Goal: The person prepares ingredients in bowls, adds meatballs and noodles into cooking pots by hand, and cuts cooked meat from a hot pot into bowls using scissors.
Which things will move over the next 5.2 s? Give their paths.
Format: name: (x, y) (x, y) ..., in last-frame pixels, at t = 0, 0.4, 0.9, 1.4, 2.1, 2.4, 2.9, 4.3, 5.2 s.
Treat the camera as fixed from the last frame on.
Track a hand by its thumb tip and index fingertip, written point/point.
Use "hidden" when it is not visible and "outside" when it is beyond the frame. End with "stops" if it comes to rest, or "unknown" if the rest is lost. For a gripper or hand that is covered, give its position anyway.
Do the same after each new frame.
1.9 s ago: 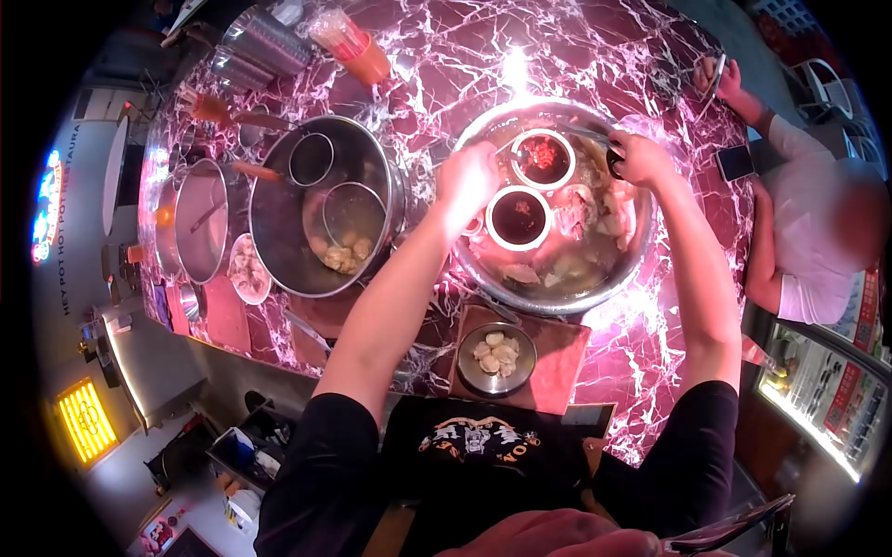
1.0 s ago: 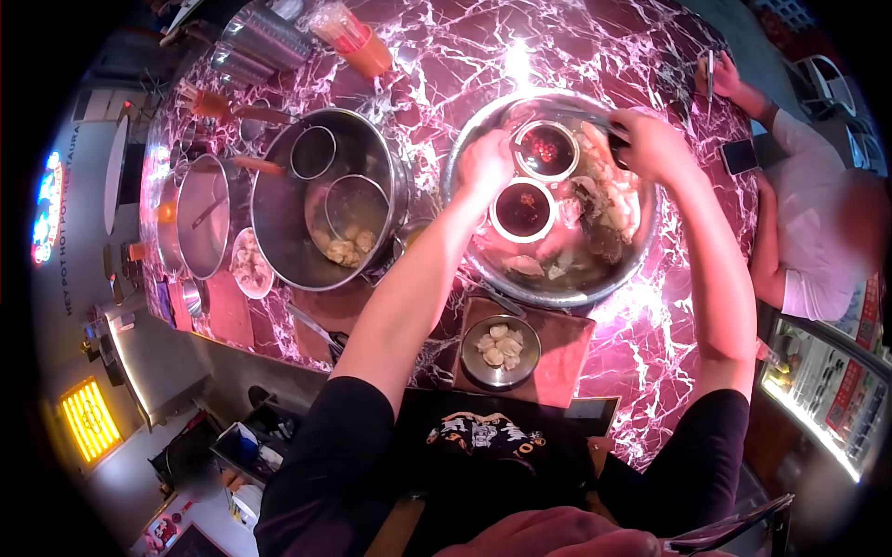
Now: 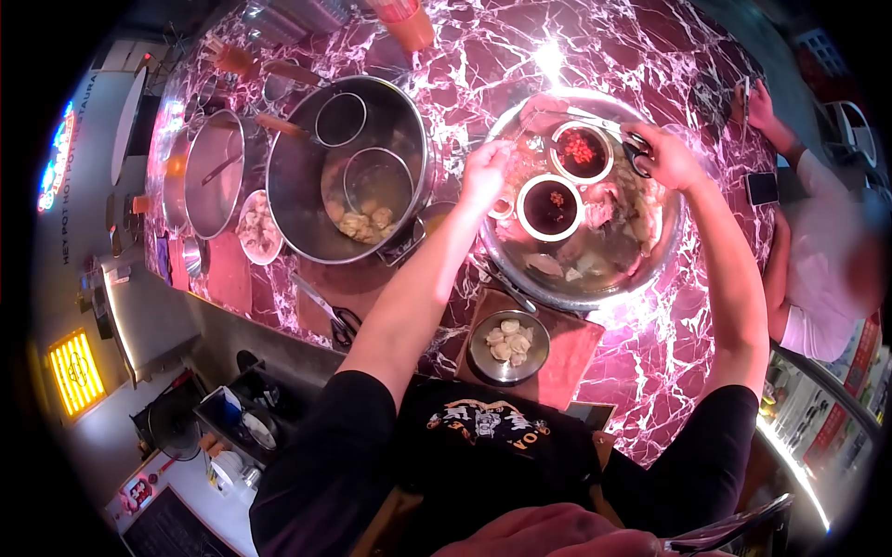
black-handled kitchen scissors: (617, 135) (600, 132) (589, 143) (588, 382) (520, 412) (524, 429) (526, 432) (648, 183) (677, 149)
thin metal tongs: (517, 132) (510, 129) (515, 129) (475, 316) (454, 373) (455, 361) (455, 368) hidden (549, 105)
piece of cooked meat: (542, 113) (534, 110) (541, 105) (518, 315) (478, 381) (481, 377) (483, 382) hidden hidden
left hand: (506, 149)/(512, 146) (498, 148)/(504, 143) (505, 149)/(512, 145) (447, 325)/(455, 313) (434, 374)/(443, 367) (434, 366)/(442, 358) (433, 371)/(441, 364) (446, 244)/(449, 238) (528, 108)/(533, 106)
right hand: (640, 161)/(626, 126) (623, 156)/(611, 127) (610, 173)/(601, 142) (595, 423)/(615, 383) (529, 439)/(542, 413) (531, 458)/(544, 434) (530, 465)/(545, 440) (650, 210)/(653, 184) (684, 166)/(677, 143)

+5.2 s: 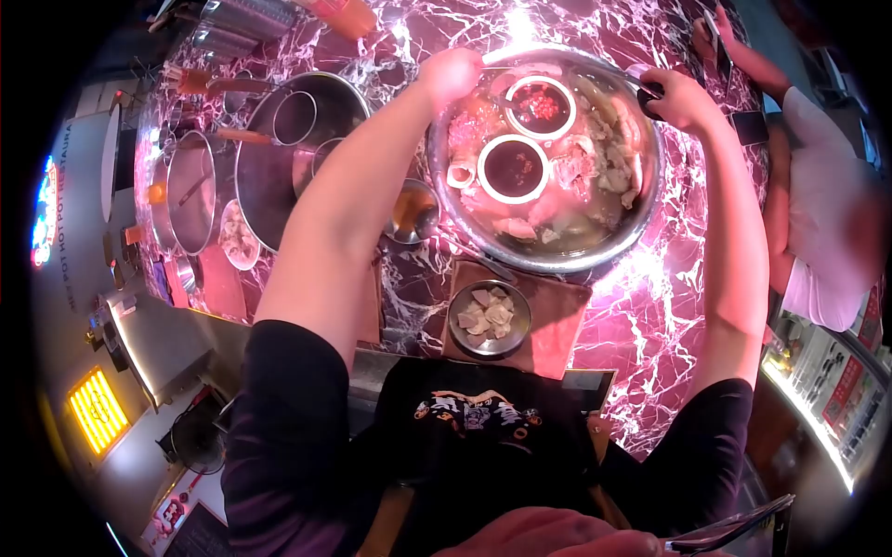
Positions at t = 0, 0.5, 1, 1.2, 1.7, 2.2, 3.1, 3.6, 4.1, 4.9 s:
black-handled kitchen scissors: (640, 88) (591, 79) (599, 290) (552, 330) (520, 301) (558, 308) (560, 307) (563, 306) (563, 304) (558, 297)
thin metal tongs: (495, 64) (469, 89) hidden hidden hidden hidden hidden hidden hidden hidden
small steel bowl of meat pieces: (489, 317) (489, 317) (489, 317) (489, 317) (489, 317) (492, 314) (514, 308) (516, 305) (515, 304) (520, 298)
left hand: (472, 71)/(479, 68) (437, 95)/(441, 90) (390, 196)/(395, 190) (406, 308)/(411, 302) (398, 334)/(402, 327) (459, 322)/(455, 323) (477, 278)/(480, 266) (487, 263)/(484, 255) (448, 272)/(445, 265) (465, 317)/(464, 299)
right hand: (650, 104)/(640, 81) (596, 87)/(591, 74) (598, 328)/(613, 298) (557, 365)/(575, 337) (540, 339)/(557, 313) (558, 345)/(572, 320) (561, 346)/(577, 317) (566, 343)/(581, 312) (567, 342)/(581, 312) (559, 344)/(574, 313)

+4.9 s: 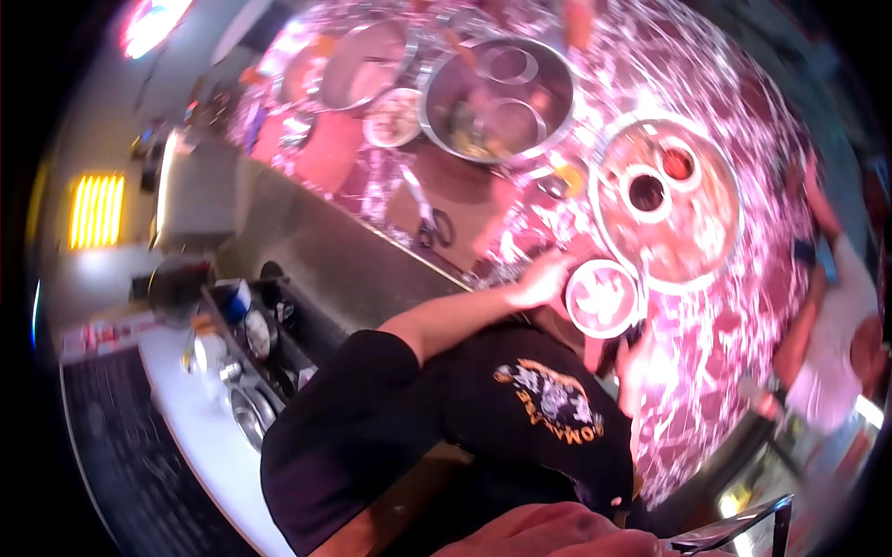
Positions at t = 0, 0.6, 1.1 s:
small steel bowl of meat pieces: (602, 297) (613, 304) (628, 320)
left hand: (570, 278)/(577, 263) (379, 169)/(383, 166) (328, 142)/(332, 141)
right hand: (624, 340)/(648, 318) (612, 337)/(637, 313) (581, 387)/(605, 391)

